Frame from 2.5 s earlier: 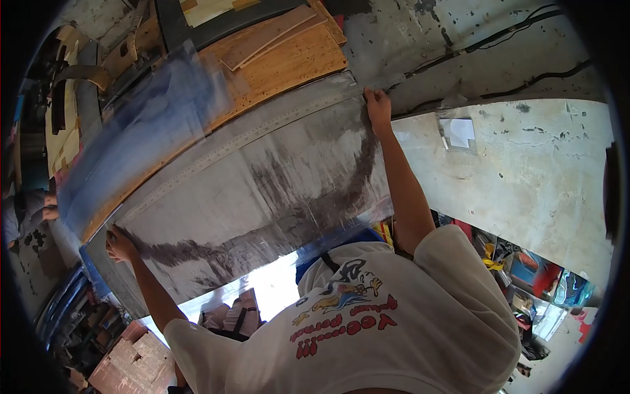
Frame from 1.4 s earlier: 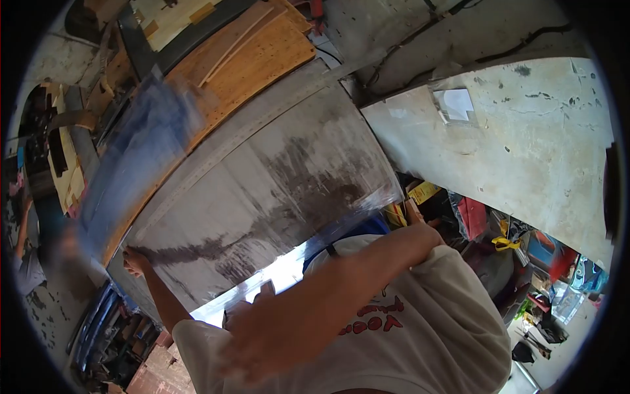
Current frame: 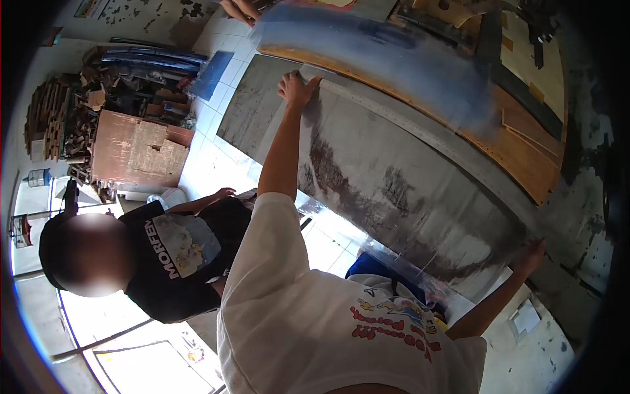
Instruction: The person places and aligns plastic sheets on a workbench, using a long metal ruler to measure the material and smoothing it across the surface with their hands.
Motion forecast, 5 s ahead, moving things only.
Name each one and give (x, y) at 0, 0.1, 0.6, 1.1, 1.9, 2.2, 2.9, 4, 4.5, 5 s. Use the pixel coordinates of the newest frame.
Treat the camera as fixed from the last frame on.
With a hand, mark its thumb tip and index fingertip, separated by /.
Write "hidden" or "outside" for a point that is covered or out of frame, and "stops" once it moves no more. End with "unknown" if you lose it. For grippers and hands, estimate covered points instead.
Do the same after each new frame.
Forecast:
long metal ruler: (441, 141) (440, 151) (410, 194) (394, 222) (423, 235) (428, 236) (423, 231) (394, 216) (392, 219) (413, 227)
clear plastic sheet: (404, 187) (397, 195) (375, 201) (368, 217) (415, 226) (425, 228) (418, 220) (382, 207) (381, 212) (409, 215)
left hand: (319, 79)/(295, 72) (317, 83)/(293, 76) (291, 136)/(273, 127) (278, 150)/(258, 143) (282, 146)/(269, 147) (282, 145)/(266, 134) (281, 145)/(265, 134) (284, 149)/(261, 138) (284, 148)/(262, 137) (275, 139)/(259, 134)
right hand: (542, 241)/(539, 235) (542, 251)/(538, 244) (517, 287)/(511, 284) (498, 285)/(503, 277) (495, 287)/(493, 282) (497, 286)/(489, 290) (497, 287)/(489, 286) (497, 286)/(495, 280) (494, 291)/(494, 282) (488, 289)/(487, 292)

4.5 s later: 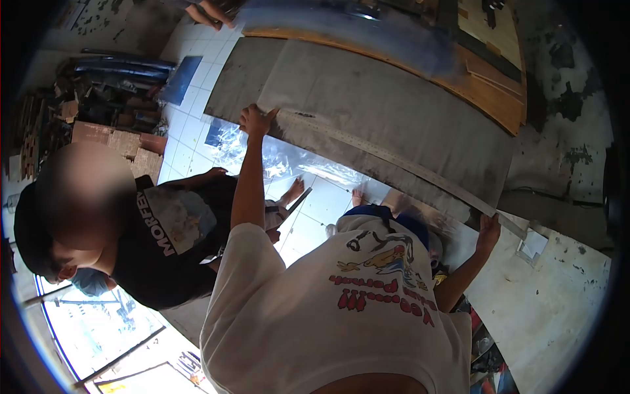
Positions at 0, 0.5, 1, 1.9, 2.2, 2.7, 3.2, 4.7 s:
long metal ruler: (391, 158) (409, 169) (418, 173) (421, 173) (397, 171) (386, 159) stops
clear plastic sheet: (379, 153) (404, 158) (415, 164) (414, 165) (384, 157) (363, 147) stops
left hand: (277, 112)/(254, 105) (265, 109)/(247, 108) (265, 109)/(248, 104) (269, 111)/(250, 105) (269, 115)/(262, 112) (280, 104)/(255, 106) (298, 119)/(265, 110) (301, 119)/(267, 111)
right hand: (498, 216)/(495, 210) (491, 220)/(490, 225) (498, 217)/(491, 221) (498, 216)/(490, 220) (490, 222)/(490, 218) (498, 216)/(494, 213) stops

